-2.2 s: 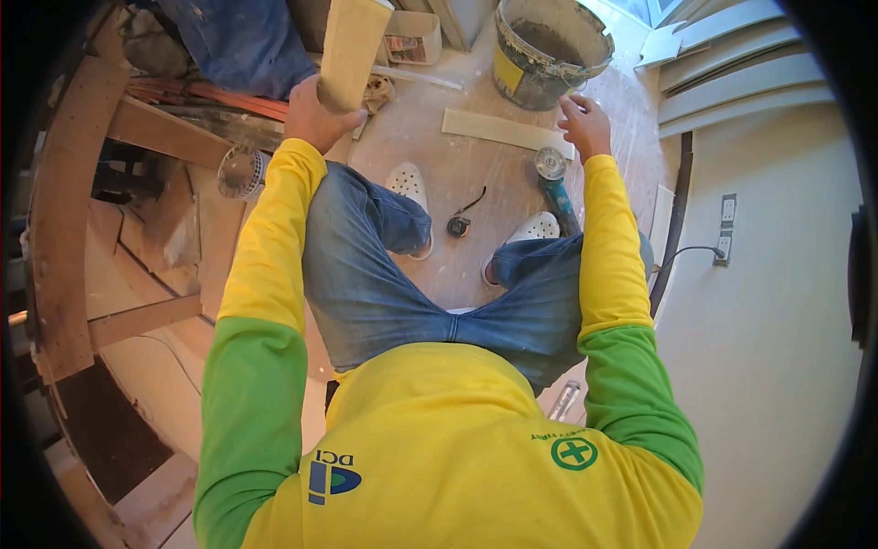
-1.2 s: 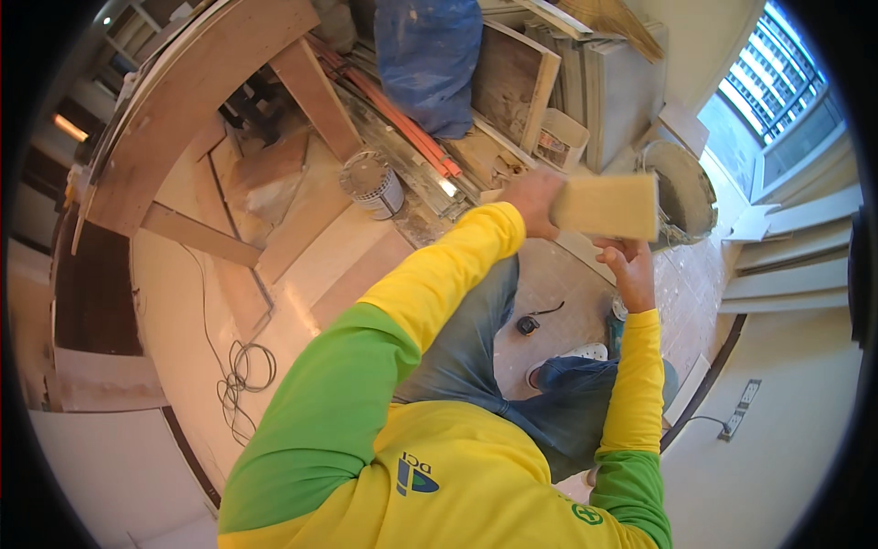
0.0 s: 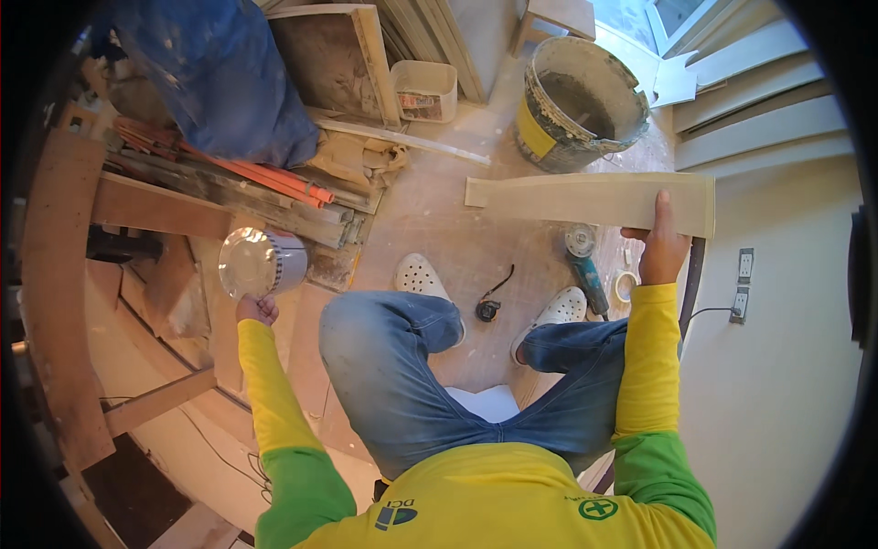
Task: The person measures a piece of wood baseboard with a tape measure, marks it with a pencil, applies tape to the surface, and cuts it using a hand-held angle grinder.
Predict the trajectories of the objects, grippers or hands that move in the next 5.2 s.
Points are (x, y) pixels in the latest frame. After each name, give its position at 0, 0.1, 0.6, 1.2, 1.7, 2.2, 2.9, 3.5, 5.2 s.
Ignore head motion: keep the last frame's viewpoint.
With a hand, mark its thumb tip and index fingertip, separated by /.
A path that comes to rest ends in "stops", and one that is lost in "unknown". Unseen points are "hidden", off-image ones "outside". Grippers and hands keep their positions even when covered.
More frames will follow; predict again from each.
light wood baseboard piece: (601, 200) (617, 201) (650, 178) (520, 193) (460, 216) (444, 225) (453, 233) stops
metal paint can: (263, 262) (277, 248) (466, 234) (467, 245) (476, 255) stops
left hand: (253, 291)/(259, 288) (259, 283)/(263, 283) (426, 216)/(426, 230) (436, 258)/(448, 263) (471, 271)/(473, 266) (483, 323)/(480, 310) (275, 271)/(274, 262) (373, 274)/(366, 274) (467, 384)/(468, 369)
right hand: (666, 191)/(658, 186) (679, 192)/(670, 185) (709, 189)/(697, 175) (558, 167)/(548, 163) (484, 191)/(482, 189) (470, 191)/(475, 189) (475, 227)/(480, 219) (556, 314)/(557, 308) (525, 358)/(504, 328)

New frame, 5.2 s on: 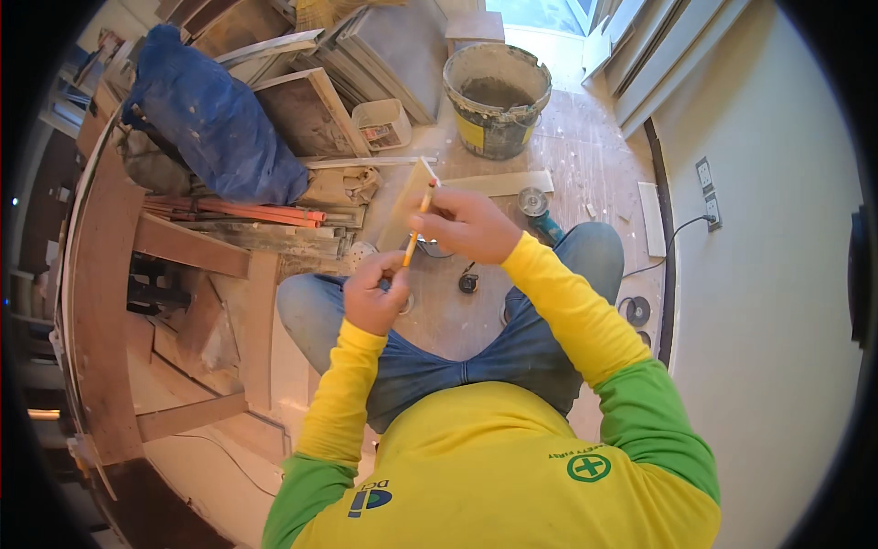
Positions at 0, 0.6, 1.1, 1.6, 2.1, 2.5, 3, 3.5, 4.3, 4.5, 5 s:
yellow pencil: (417, 226) (376, 171) (371, 173) (368, 170) (369, 171) (368, 170) (369, 174) (376, 184) (388, 217) (392, 238) (337, 494)
left hand: (405, 273)/(401, 258) (409, 165)/(404, 164) (408, 160)/(407, 163) (407, 156)/(406, 161) (409, 157)/(403, 164) (409, 157)/(403, 163) (408, 162)/(402, 166) (415, 172)/(411, 176) (428, 213)/(424, 216) (433, 242)/(425, 244) (398, 392)/(359, 297)
right hand: (419, 219)/(413, 216) (458, 145)/(457, 152) (434, 209)/(431, 210) (434, 200)/(435, 210) (428, 196)/(428, 204) (429, 197)/(429, 205) (445, 160)/(432, 190) (446, 157)/(432, 190) (448, 153)/(433, 189) (457, 146)/(452, 166) (496, 162)/(492, 171)

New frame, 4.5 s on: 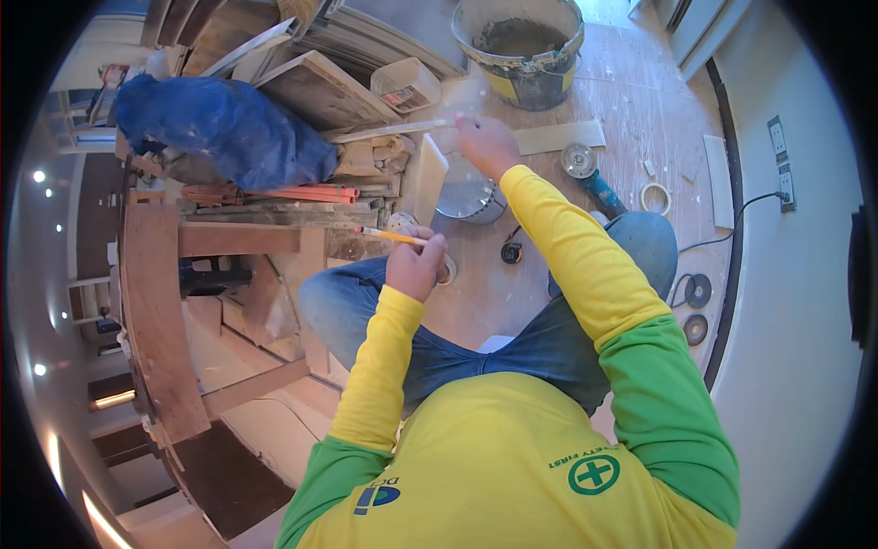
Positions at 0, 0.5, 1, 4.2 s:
yellow pencil: (394, 236) (246, 534) (182, 505) (118, 481)
teal angle grinder: (593, 178) (593, 178) (593, 178) (531, 92)
left hand: (438, 236)/(432, 236) (283, 485)/(227, 439) (199, 532)/(143, 491) (127, 477)/(105, 479)
right hand: (459, 117)/(462, 137) (507, 131)/(508, 140) (659, 136)/(646, 137) (554, 154)/(574, 116)

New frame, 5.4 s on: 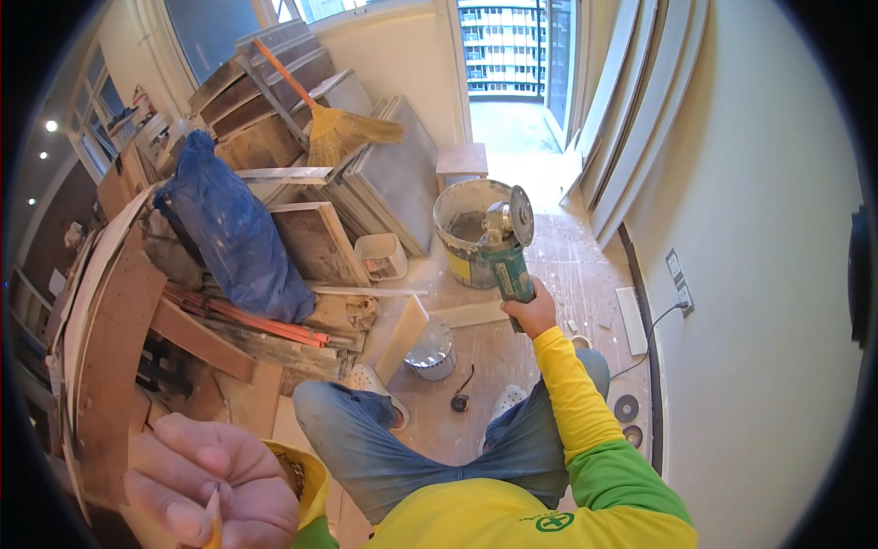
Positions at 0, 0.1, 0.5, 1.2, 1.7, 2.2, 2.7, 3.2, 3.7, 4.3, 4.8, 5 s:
light wood baseboard piece: (402, 338) (402, 338) (402, 338) (402, 338) (402, 338) (402, 338) (402, 338) (457, 270) (449, 273) stops
yellow pencil: (214, 520) (198, 548) hidden hidden hidden hidden hidden hidden hidden hidden hidden hidden
teal angle grinder: (509, 254) (501, 253) (504, 258) (477, 270) (391, 344) (397, 316) (398, 304) (397, 309) stops
right hand: (502, 304)/(514, 283) (501, 303)/(512, 282) (502, 306)/(513, 282) (482, 321)/(495, 291) (415, 406)/(413, 351) (403, 366)/(405, 334) (408, 360)/(421, 324) (408, 361)/(424, 323) (405, 360)/(421, 326) stops

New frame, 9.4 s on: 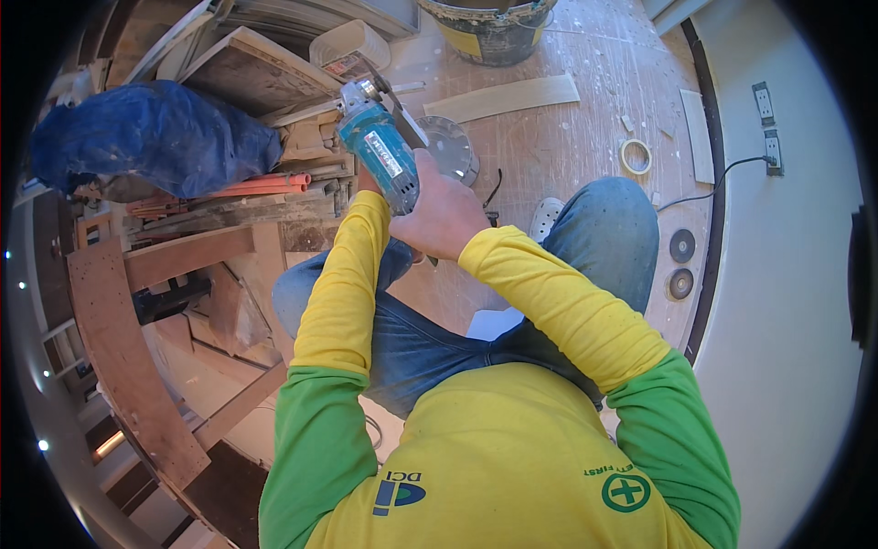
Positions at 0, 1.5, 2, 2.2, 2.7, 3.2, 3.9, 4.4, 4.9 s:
right hand: (408, 219)/(425, 159) (407, 222)/(426, 162) (408, 225)/(427, 165) (409, 226)/(426, 165) (410, 227)/(426, 165) stops

